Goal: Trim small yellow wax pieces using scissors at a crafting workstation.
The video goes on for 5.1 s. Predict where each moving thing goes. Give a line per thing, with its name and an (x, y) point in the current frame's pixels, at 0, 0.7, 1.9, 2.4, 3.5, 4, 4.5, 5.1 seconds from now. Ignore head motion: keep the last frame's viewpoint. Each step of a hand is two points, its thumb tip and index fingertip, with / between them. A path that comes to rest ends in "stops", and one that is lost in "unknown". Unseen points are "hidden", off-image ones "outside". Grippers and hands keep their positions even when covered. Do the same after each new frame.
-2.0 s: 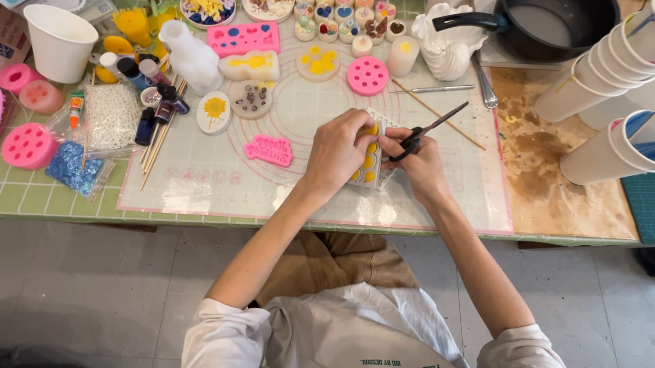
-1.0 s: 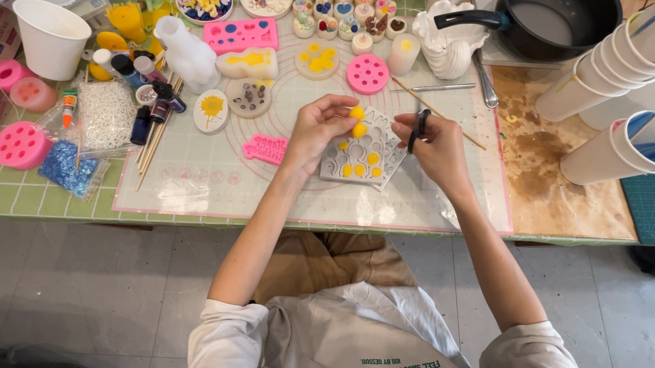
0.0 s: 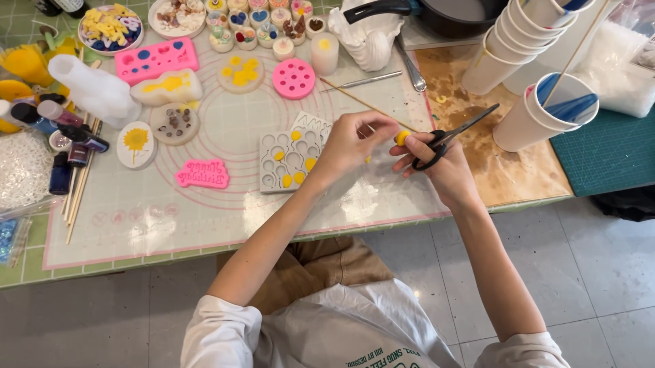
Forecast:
black-handled scissors: (447, 138) (471, 130) (439, 145) (441, 145) (448, 154) (449, 152) (450, 156) (455, 162)
yellow wax balloon piece: (402, 137) (402, 108) (446, 102) (441, 99) (438, 112) (440, 115) (435, 118) (434, 124)
left hand: (393, 130)/(392, 127) (395, 106)/(403, 106) (437, 104)/(441, 104) (429, 101)/(438, 98) (428, 107)/(436, 107) (434, 111)/(439, 106) (428, 111)/(430, 108) (432, 117)/(417, 109)
right hand: (410, 139)/(399, 142) (475, 150)/(468, 140) (435, 148)/(421, 170) (437, 150)/(430, 176) (445, 162)/(449, 190) (448, 160)/(446, 187) (448, 165)/(459, 192) (454, 174)/(469, 202)

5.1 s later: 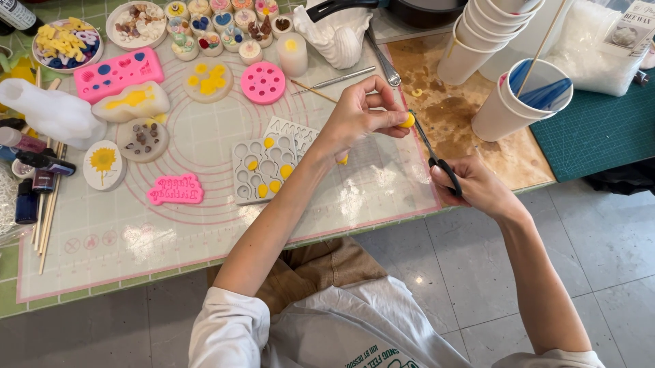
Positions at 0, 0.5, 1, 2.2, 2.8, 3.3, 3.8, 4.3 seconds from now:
black-handled scissors: (434, 156) (437, 152) (435, 152) (445, 155) (462, 173) (474, 168) (461, 132) (474, 130)
yellow wax balloon piece: (407, 121) (417, 117) (417, 117) (429, 120) (434, 136) (428, 134) (442, 152) (449, 149)
left hand: (405, 113)/(389, 106) (412, 116)/(406, 102) (413, 117)/(409, 101) (426, 118)/(425, 97) (434, 134)/(430, 100) (431, 139)/(431, 112) (421, 151)/(427, 135) (450, 167)/(425, 127)
right hand: (434, 168)/(451, 195) (437, 165)/(450, 189) (434, 165)/(447, 190) (443, 168)/(458, 193) (461, 184)/(483, 206) (470, 178)/(470, 199) (454, 155)/(444, 154) (455, 152)/(453, 149)

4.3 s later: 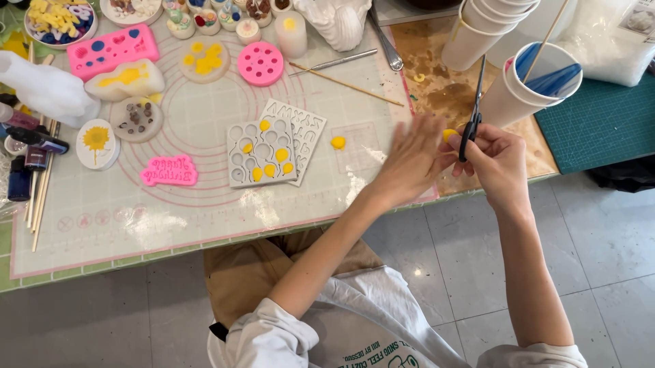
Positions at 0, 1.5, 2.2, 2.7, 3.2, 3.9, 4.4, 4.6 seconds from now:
black-handled scissors: (475, 116) (506, 122) (509, 121) (508, 125) (444, 126) (461, 143) (460, 159) (451, 168)
yellow wax balloon piece: (449, 136) (475, 137) (476, 136) (477, 138) (419, 134) (350, 129) stops
yellow wax balloon piece: (338, 142) (338, 142) (338, 142) (338, 142) (337, 144) (336, 146) (381, 131) (434, 128)
left hand: (450, 155)/(425, 114) (453, 153)/(437, 112) (458, 157)/(452, 115) (452, 144)/(449, 113) (375, 121)/(370, 119) (332, 154)/(331, 144) (377, 141)/(377, 129) (418, 129)/(420, 122)
right hand: (455, 138)/(454, 135) (481, 140)/(477, 136) (482, 140)/(479, 136) (485, 143)/(481, 139) (443, 148)/(437, 148) (452, 160)/(442, 161) (440, 175)/(437, 183) (438, 176)/(431, 194)

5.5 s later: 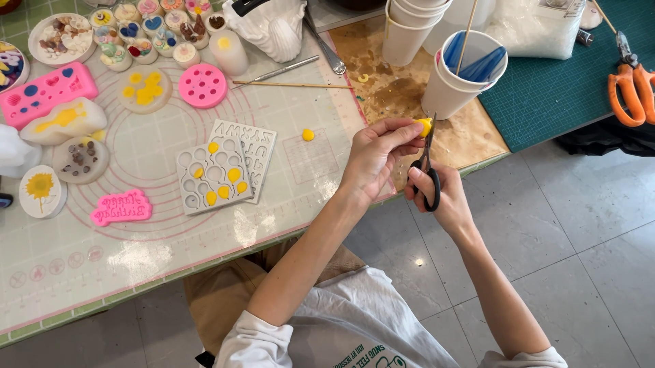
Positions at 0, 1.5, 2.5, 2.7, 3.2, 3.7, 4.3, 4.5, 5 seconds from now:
black-handled scissors: (426, 159) (439, 169) (430, 165) (430, 165) (437, 167) (437, 159) (424, 158) (427, 159) (435, 168)
yellow wax balloon piece: (424, 127) (413, 132) (412, 131) (410, 131) (407, 131) (403, 119) (408, 126) (407, 128) (404, 135)
left hand: (411, 126)/(414, 121) (408, 128)/(410, 122) (408, 127)/(403, 114) (407, 126)/(402, 113) (405, 125)/(399, 112) (402, 125)/(402, 107) (407, 130)/(399, 95) (407, 130)/(398, 98) (404, 136)/(397, 100)
right hand: (412, 168)/(411, 185) (424, 180)/(451, 200) (414, 176)/(432, 194) (414, 175)/(436, 195) (422, 179)/(449, 199) (423, 168)/(434, 189) (413, 170)/(421, 186) (414, 174)/(431, 190) (423, 182)/(452, 198)

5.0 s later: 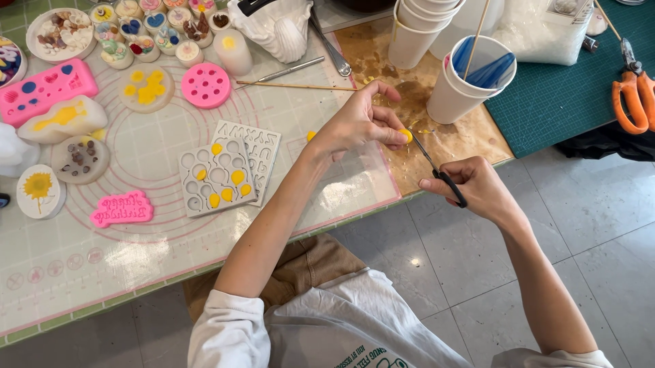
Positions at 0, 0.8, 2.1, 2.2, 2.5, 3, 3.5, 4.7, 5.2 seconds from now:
black-handled scissors: (435, 169) (427, 164) (441, 153) (434, 158) (424, 153) (428, 157) (425, 151) (425, 153) (418, 152)
yellow wax balloon piece: (405, 136) (412, 124) (401, 118) (404, 118) (413, 117) (412, 119) (406, 114) (408, 114) (411, 114)
left hand: (405, 136)/(398, 100) (408, 126)/(395, 100) (402, 121)/(410, 108) (403, 118)/(410, 108) (408, 120)/(407, 108) (408, 122)/(406, 114) (401, 114)/(407, 104) stops
right hand: (423, 183)/(452, 199) (421, 174)/(425, 192) (436, 163)/(437, 185) (425, 167)/(431, 189) (417, 163)/(419, 185) (418, 165)/(430, 191) (420, 160)/(421, 185) (421, 161)/(422, 188) (415, 159)/(409, 183)

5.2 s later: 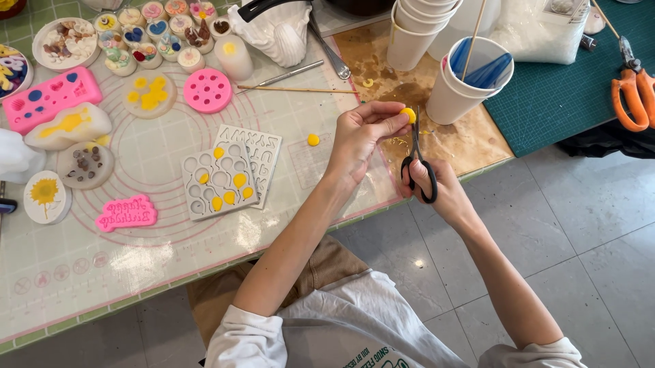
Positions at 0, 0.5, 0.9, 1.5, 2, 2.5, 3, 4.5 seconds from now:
black-handled scissors: (416, 153) (417, 155) (421, 153) (436, 144) (425, 153) (432, 153) (427, 153) (376, 164)
yellow wax balloon piece: (408, 116) (408, 118) (408, 118) (396, 116) (415, 126) (400, 114) (315, 131) hidden
small yellow wax balloon piece: (205, 178) (205, 178) (205, 178) (205, 178) (205, 178) (205, 178) (205, 178) (334, 139)
left hand: (402, 118)/(403, 107) (402, 120)/(401, 111) (401, 119)/(402, 109) (400, 121)/(401, 105) (416, 127)/(425, 112) (405, 118)/(411, 100) (295, 128)/(296, 116) (339, 142)/(335, 110)
right hand: (412, 160)/(408, 184) (410, 163)/(414, 191) (424, 158)/(422, 190) (431, 150)/(430, 179) (420, 173)/(447, 181) (437, 178)/(458, 177) (417, 172)/(450, 178) (358, 185)/(364, 195)

